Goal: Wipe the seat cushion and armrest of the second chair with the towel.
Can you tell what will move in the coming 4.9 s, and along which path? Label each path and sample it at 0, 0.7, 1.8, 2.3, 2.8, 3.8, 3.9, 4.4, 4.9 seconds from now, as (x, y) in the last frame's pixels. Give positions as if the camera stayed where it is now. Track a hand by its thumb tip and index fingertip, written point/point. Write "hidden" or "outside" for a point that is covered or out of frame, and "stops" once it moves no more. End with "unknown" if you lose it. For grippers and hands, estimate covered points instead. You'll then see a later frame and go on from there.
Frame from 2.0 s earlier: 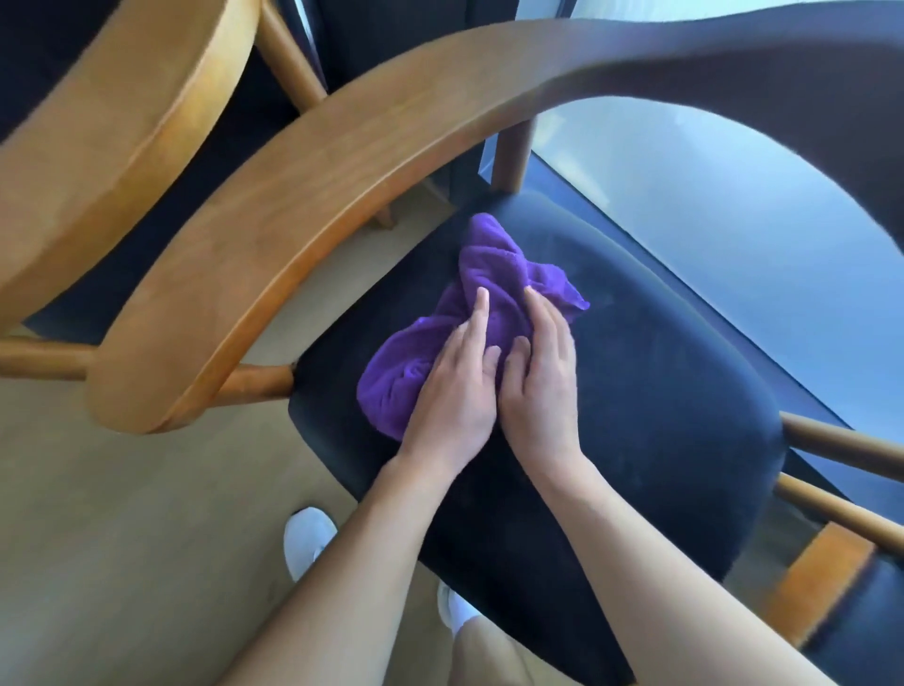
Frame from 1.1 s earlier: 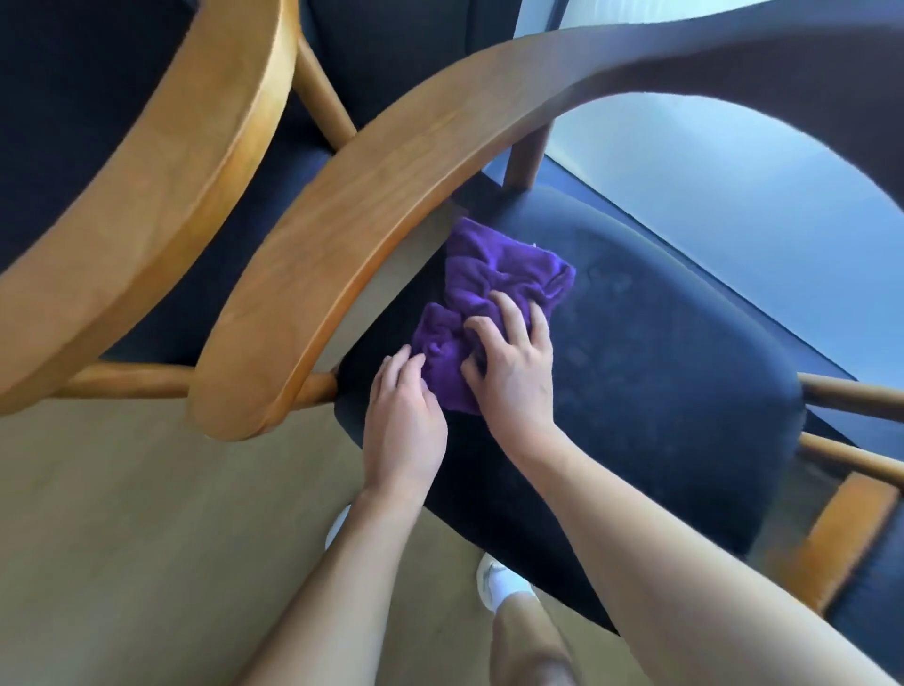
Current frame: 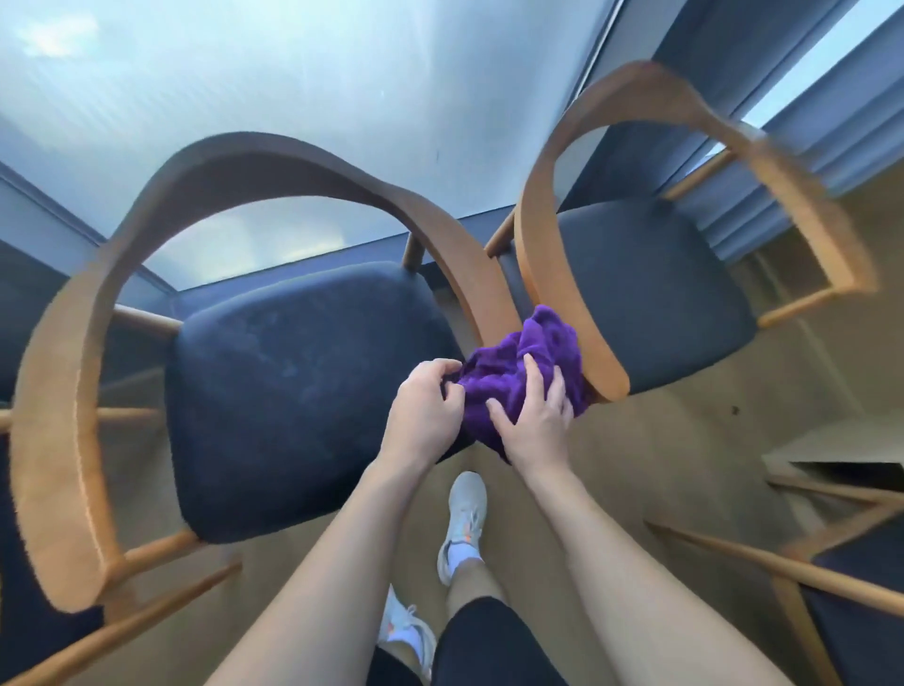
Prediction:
purple towel: (516, 379) (483, 306) (420, 216) (485, 305) (503, 345) (416, 214) (415, 221) (353, 185) (242, 167)
left hand: (445, 382)/(458, 360) (441, 347)/(449, 341) (380, 209)/(388, 194) (456, 260)/(461, 252) (452, 268)/(461, 252) (419, 244)/(443, 185) (423, 235)/(448, 195) (343, 196)/(351, 179) (242, 178)/(218, 131)
right hand: (492, 402)/(526, 359) (456, 318)/(487, 265) (400, 225)/(409, 180) (462, 331)/(495, 277) (474, 378)/(512, 329) (419, 269)/(466, 218) (418, 268)/(466, 217) (397, 231)/(435, 195) (368, 197)/(393, 192)

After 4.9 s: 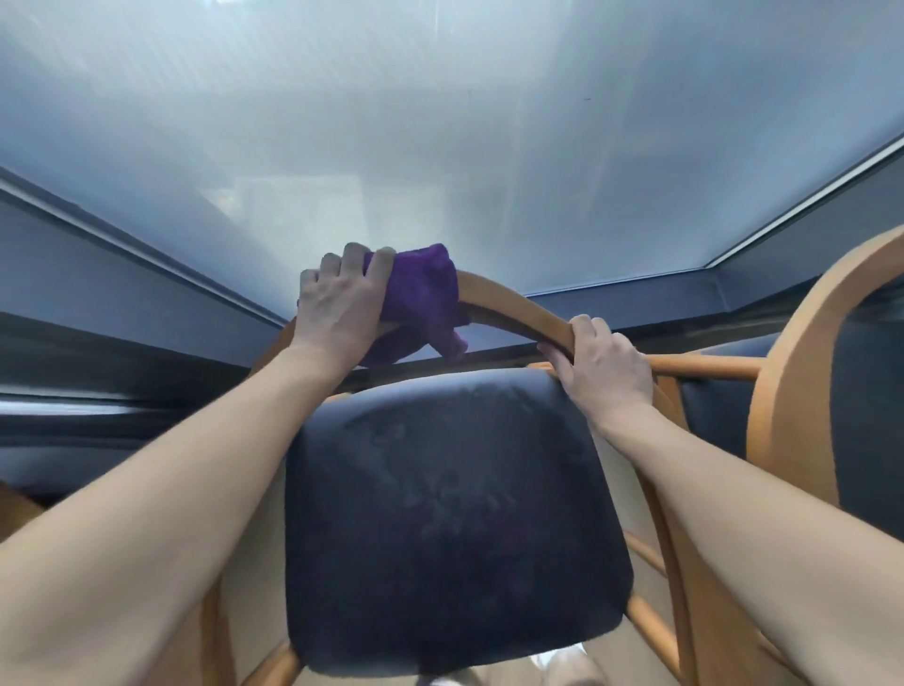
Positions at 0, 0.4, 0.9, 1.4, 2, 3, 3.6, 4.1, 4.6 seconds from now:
purple towel: (403, 300) (481, 311) (465, 311) (415, 312) (495, 318) (444, 311) (336, 325) (406, 318) (354, 323)
left hand: (400, 315)/(381, 254) (508, 328)/(515, 312) (492, 326)/(488, 278) (449, 325)/(441, 273) (503, 339)/(512, 307) (282, 404)/(251, 365) (264, 396)/(248, 369) (270, 398)/(246, 384) (270, 398)/(248, 386)
right hand: (547, 342)/(579, 333) (562, 355)/(585, 340) (562, 350)/(587, 339) (560, 351)/(589, 338) (569, 350)/(590, 339) (386, 314)/(408, 256) (297, 361)/(276, 329) (384, 332)/(379, 270) (318, 349)/(293, 312)

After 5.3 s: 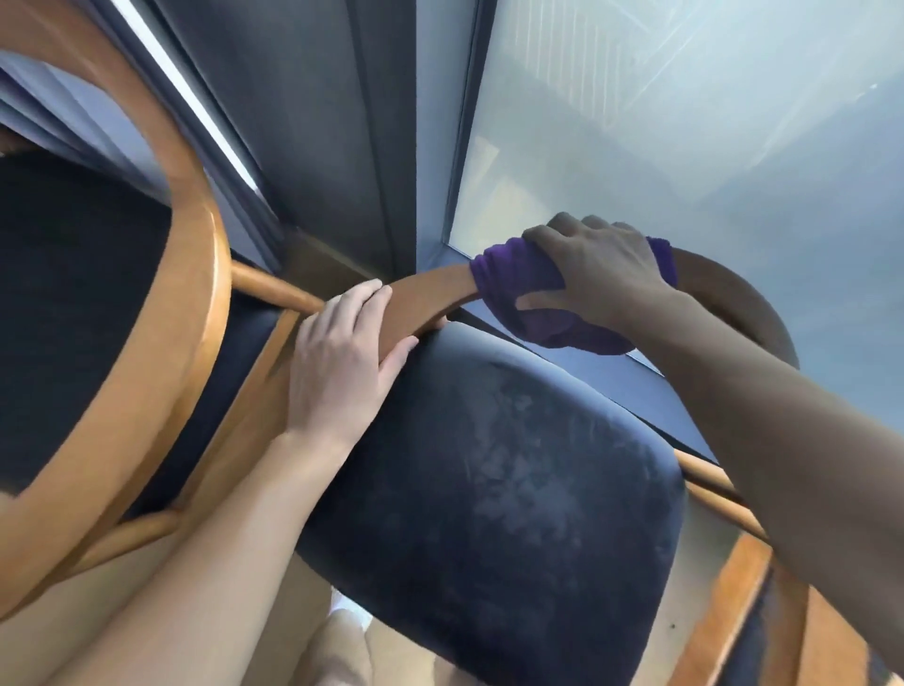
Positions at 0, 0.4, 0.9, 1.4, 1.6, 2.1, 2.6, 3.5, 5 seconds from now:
purple towel: (565, 290) (417, 319) (347, 349) (295, 411) (232, 497) (215, 572) (259, 487) (454, 310) (346, 353)
left hand: (408, 337)/(382, 288) (330, 398)/(290, 343) (383, 337)/(347, 285) (361, 403)/(279, 349) (296, 479)/(203, 446) (273, 539)/(170, 526) (333, 435)/(237, 397) (515, 296)/(488, 263) (335, 420)/(348, 374)
right hand: (511, 300)/(528, 238) (390, 359)/(397, 268) (445, 353)/(428, 272) (380, 381)/(330, 297) (283, 473)/(236, 398) (244, 404)/(266, 405) (367, 298)/(360, 287) (555, 256)/(535, 248) (375, 361)/(375, 342)

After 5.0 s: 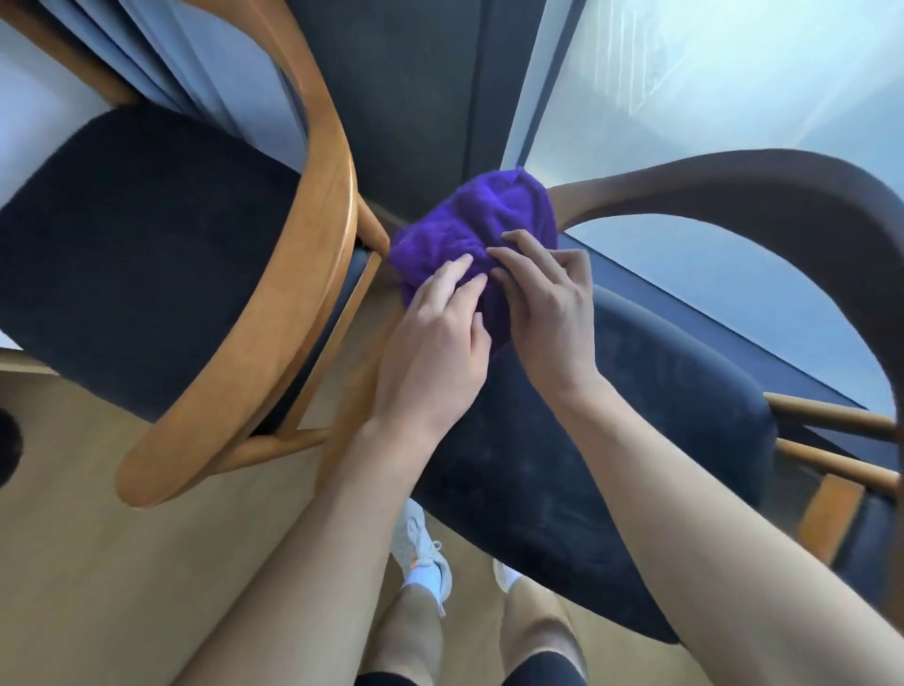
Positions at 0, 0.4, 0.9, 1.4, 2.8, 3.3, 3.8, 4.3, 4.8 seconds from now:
purple towel: (477, 252) (555, 382) (572, 395) (690, 513) outside outside outside outside (643, 479)
left hand: (472, 312)/(480, 271) (537, 422)/(534, 396) (547, 417)/(529, 406) (662, 434)/(635, 445) outside outside (773, 615)/(766, 579) outside (536, 463)/(540, 454)
right hand: (505, 259)/(498, 247) (567, 400)/(572, 392) (598, 428)/(610, 434) (795, 496)/(789, 488) unknown

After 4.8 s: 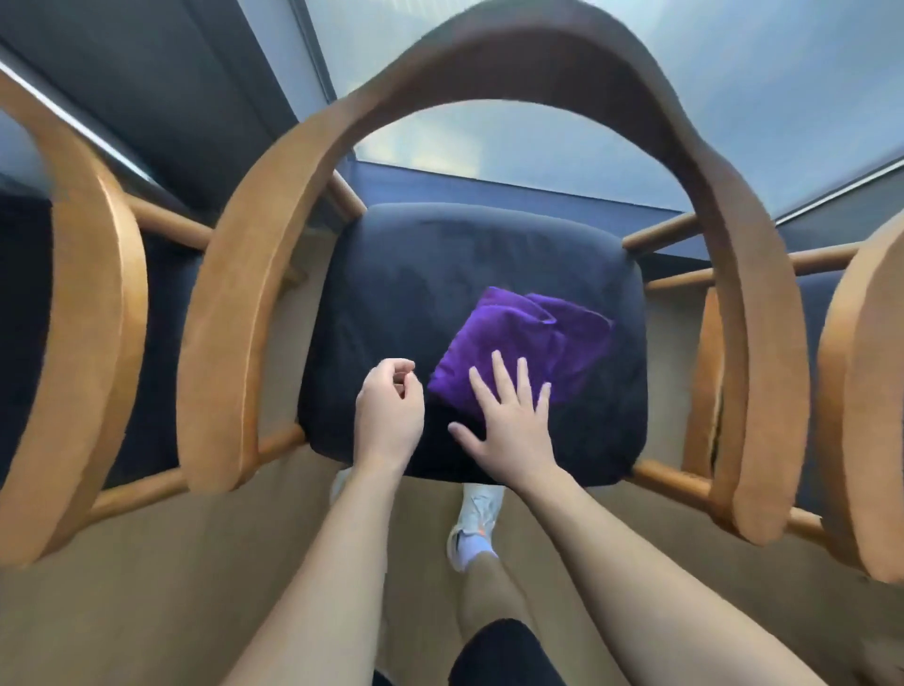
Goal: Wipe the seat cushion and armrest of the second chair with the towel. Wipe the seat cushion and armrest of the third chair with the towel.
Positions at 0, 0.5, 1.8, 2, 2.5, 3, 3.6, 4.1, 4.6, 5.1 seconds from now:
purple towel: (520, 349) (470, 361) (244, 422) (236, 472) (231, 465) (230, 420) (220, 469) (270, 490) (264, 546) outside
left hand: (408, 373)/(414, 365) (361, 407)/(370, 384) (185, 413)/(204, 388) (190, 407)/(200, 375) (155, 340)/(174, 312) (153, 320)/(179, 295) (210, 336)/(227, 314) (249, 369)/(239, 317) (250, 436)/(270, 402) outside
right hand: (455, 419)/(473, 366) (418, 364)/(441, 326) (237, 395)/(261, 356) (229, 453)/(251, 407) (184, 482)/(201, 424) (174, 422)/(203, 362) (187, 486)/(252, 439) (247, 497)/(288, 440) (233, 553)/(302, 491) outside

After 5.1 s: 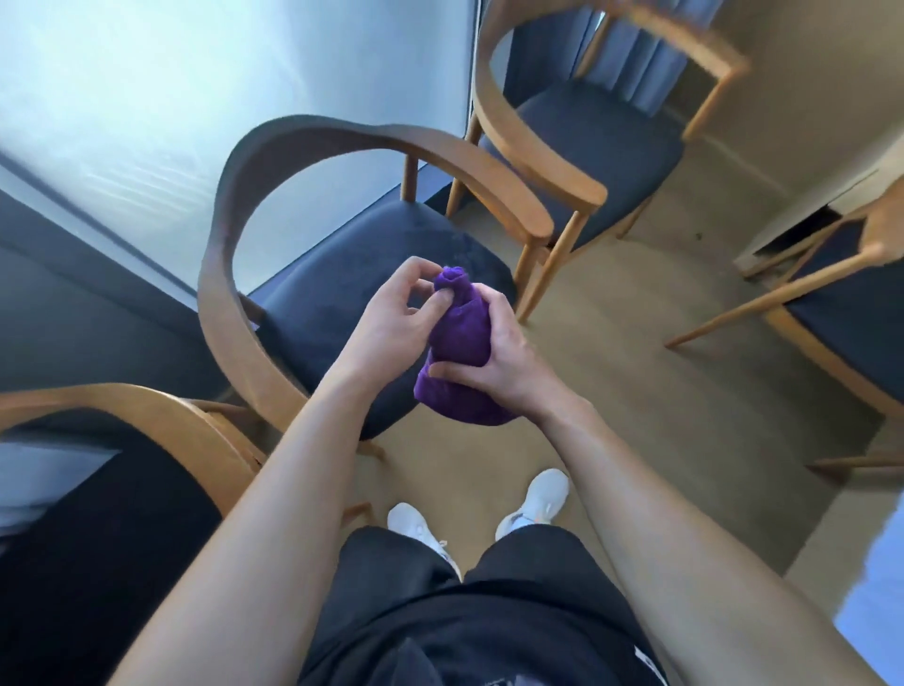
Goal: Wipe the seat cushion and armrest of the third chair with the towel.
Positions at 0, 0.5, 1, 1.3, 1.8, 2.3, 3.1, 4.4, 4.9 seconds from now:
purple towel: (462, 347) (639, 289) (797, 243) (833, 189) (784, 87) (754, 34) (620, 43) (571, 127) (567, 130)
left hand: (451, 286)/(456, 280) (644, 227)/(649, 226) (784, 182)/(765, 178) (849, 151)/(794, 162) (800, 67)/(765, 51) (730, 61)/(710, 38) (595, 57)/(589, 51) (548, 146)/(537, 138) (544, 149)/(525, 145)
right hand: (431, 369)/(461, 287) (626, 300)/(667, 262) (800, 228)/(803, 187) (839, 159)/(857, 153) (821, 59)/(834, 53) (774, 2)/outside (660, 22)/(634, 19) (559, 122)/(556, 118) (567, 133)/(557, 111)

